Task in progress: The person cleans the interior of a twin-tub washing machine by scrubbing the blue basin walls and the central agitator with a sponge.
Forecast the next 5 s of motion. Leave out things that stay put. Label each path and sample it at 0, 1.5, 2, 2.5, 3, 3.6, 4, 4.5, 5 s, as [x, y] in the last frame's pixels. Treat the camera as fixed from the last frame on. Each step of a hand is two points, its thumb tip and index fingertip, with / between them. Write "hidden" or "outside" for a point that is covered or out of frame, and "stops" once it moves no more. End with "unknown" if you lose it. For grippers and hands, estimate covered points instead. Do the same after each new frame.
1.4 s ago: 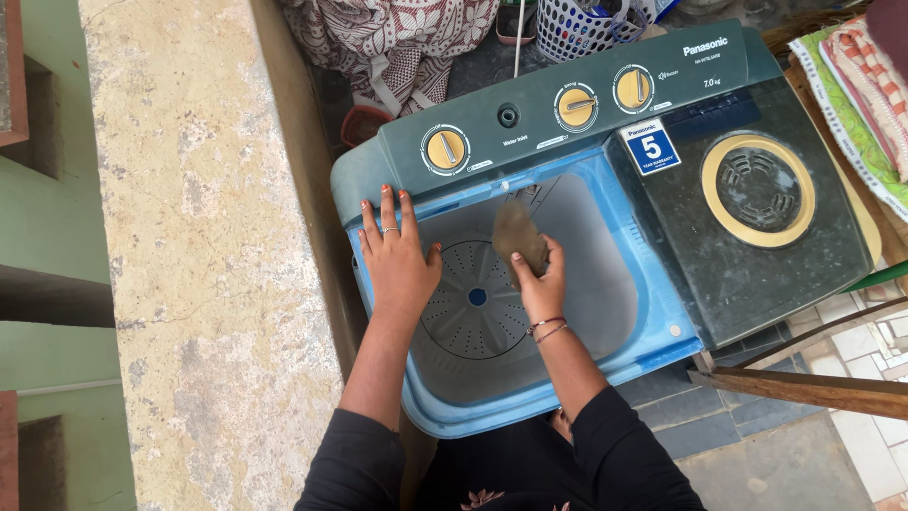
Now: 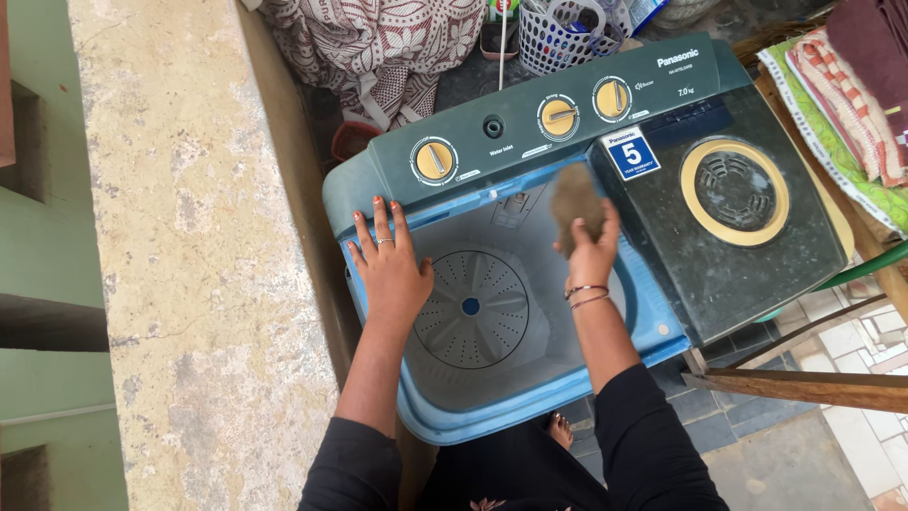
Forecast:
brown scrubbing sponge: [575, 206] [478, 237] [596, 188] [560, 323] [639, 253] [551, 225] [552, 221] [542, 249] [500, 288]
left hand: [425, 265]/[393, 205] [422, 278]/[401, 210] [420, 284]/[400, 219] [467, 300]/[472, 244] [460, 299]/[464, 246] [455, 292]/[456, 240] [446, 303]/[443, 254] [438, 287]/[441, 248] [452, 286]/[448, 240]
right hand: [574, 219]/[601, 196] [507, 245]/[507, 224] [600, 232]/[603, 200] [577, 322]/[580, 289] [620, 301]/[636, 260] [537, 254]/[540, 241] [530, 230]/[536, 216] [540, 261]/[539, 259] [568, 337]/[572, 335]

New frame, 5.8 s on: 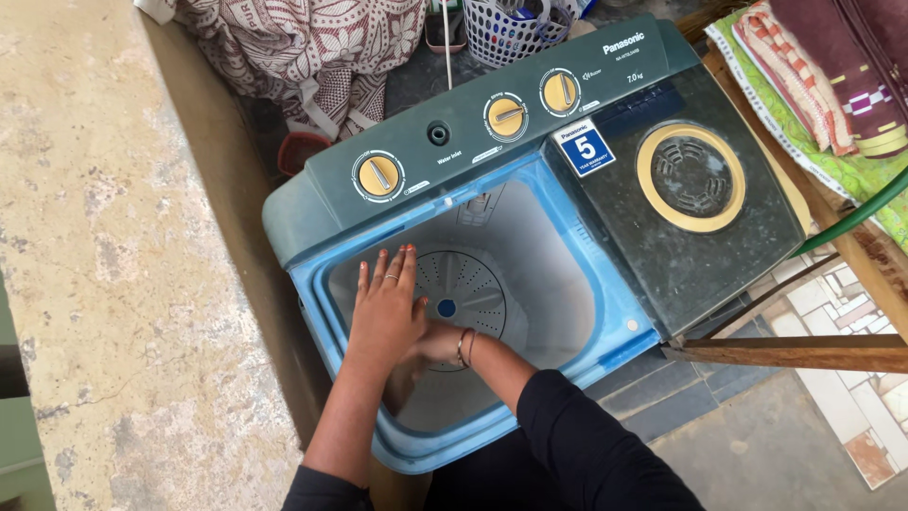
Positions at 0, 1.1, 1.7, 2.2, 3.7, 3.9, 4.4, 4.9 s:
brown scrubbing sponge: [403, 380] [433, 278] [463, 263] [500, 214] [461, 251] [450, 269] [503, 200] [517, 196]
left hand: [422, 302]/[407, 247] [426, 302]/[408, 249] [426, 301]/[410, 248] [434, 295]/[418, 240] [435, 285]/[419, 231] [429, 274]/[410, 219] [420, 280]/[397, 225] [435, 284]/[425, 225]
right hand: [402, 363]/[395, 355] [435, 280]/[427, 251] [469, 247]/[477, 222] [494, 229]/[505, 194] [467, 272]/[450, 249] [465, 283]/[442, 243] [498, 229]/[521, 200] [527, 217]/[543, 191]

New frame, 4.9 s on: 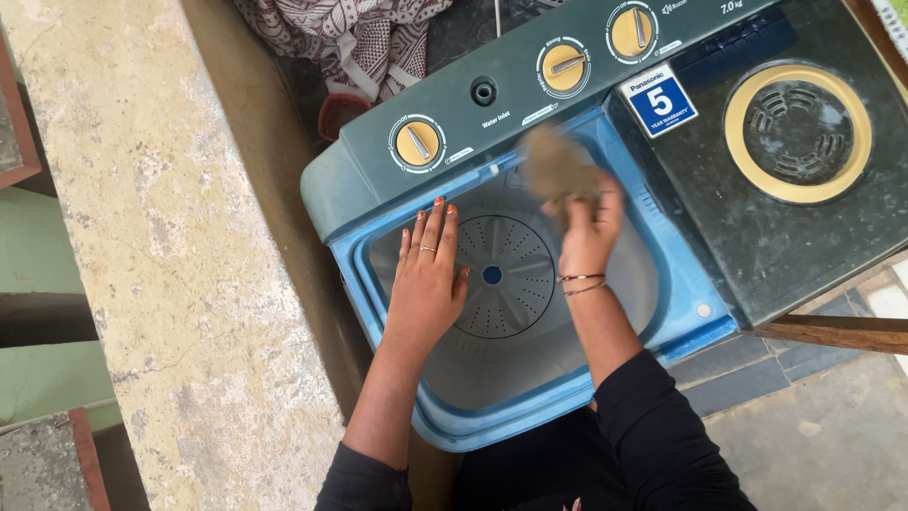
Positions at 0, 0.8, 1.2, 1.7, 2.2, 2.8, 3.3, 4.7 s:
brown scrubbing sponge: [559, 170] [597, 162] [488, 217] [611, 157] [456, 224] [507, 125] [492, 121] [456, 172]
left hand: [462, 271]/[450, 207] [449, 269]/[433, 205] [446, 273]/[433, 208] [437, 270]/[418, 205] [421, 267]/[403, 200] [430, 272]/[403, 203] [430, 271]/[406, 202] [436, 272]/[415, 203]
right hand: [570, 195]/[591, 164] [585, 192]/[618, 159] [504, 236]/[501, 194] [601, 185]/[632, 160] [481, 236]/[482, 193] [524, 145]/[526, 103] [523, 128]/[521, 87] [482, 183]/[471, 130]

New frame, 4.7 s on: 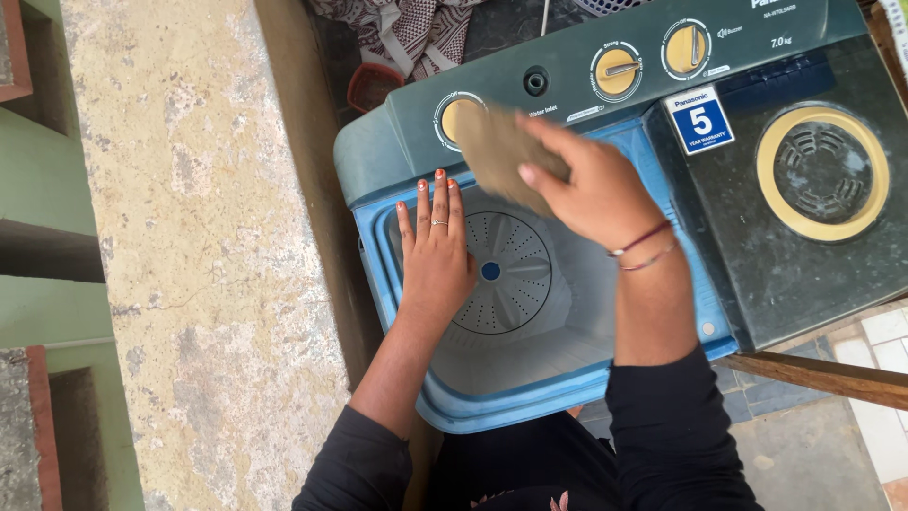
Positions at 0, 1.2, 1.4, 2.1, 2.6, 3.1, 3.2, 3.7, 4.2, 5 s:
brown scrubbing sponge: [502, 156] [350, 210] [378, 194] [599, 170] [530, 189] [396, 237] [479, 256] [630, 168] [552, 201] [584, 221]
left hand: [455, 254]/[448, 182] [499, 251]/[487, 200] [492, 260]/[485, 208] [476, 247]/[470, 182] [456, 232]/[453, 172] [467, 217]/[446, 172] [465, 216]/[445, 172] [458, 221]/[442, 175] [441, 219]/[433, 170] [466, 254]/[462, 206]
right hand: [525, 171]/[525, 118] [368, 234]/[352, 182] [405, 219]/[400, 168] [594, 181]/[638, 158] [514, 207]/[550, 166] [457, 265]/[444, 246] [479, 246]/[470, 215] [630, 183]/[655, 165] [568, 213]/[572, 180] [604, 241]/[603, 197]

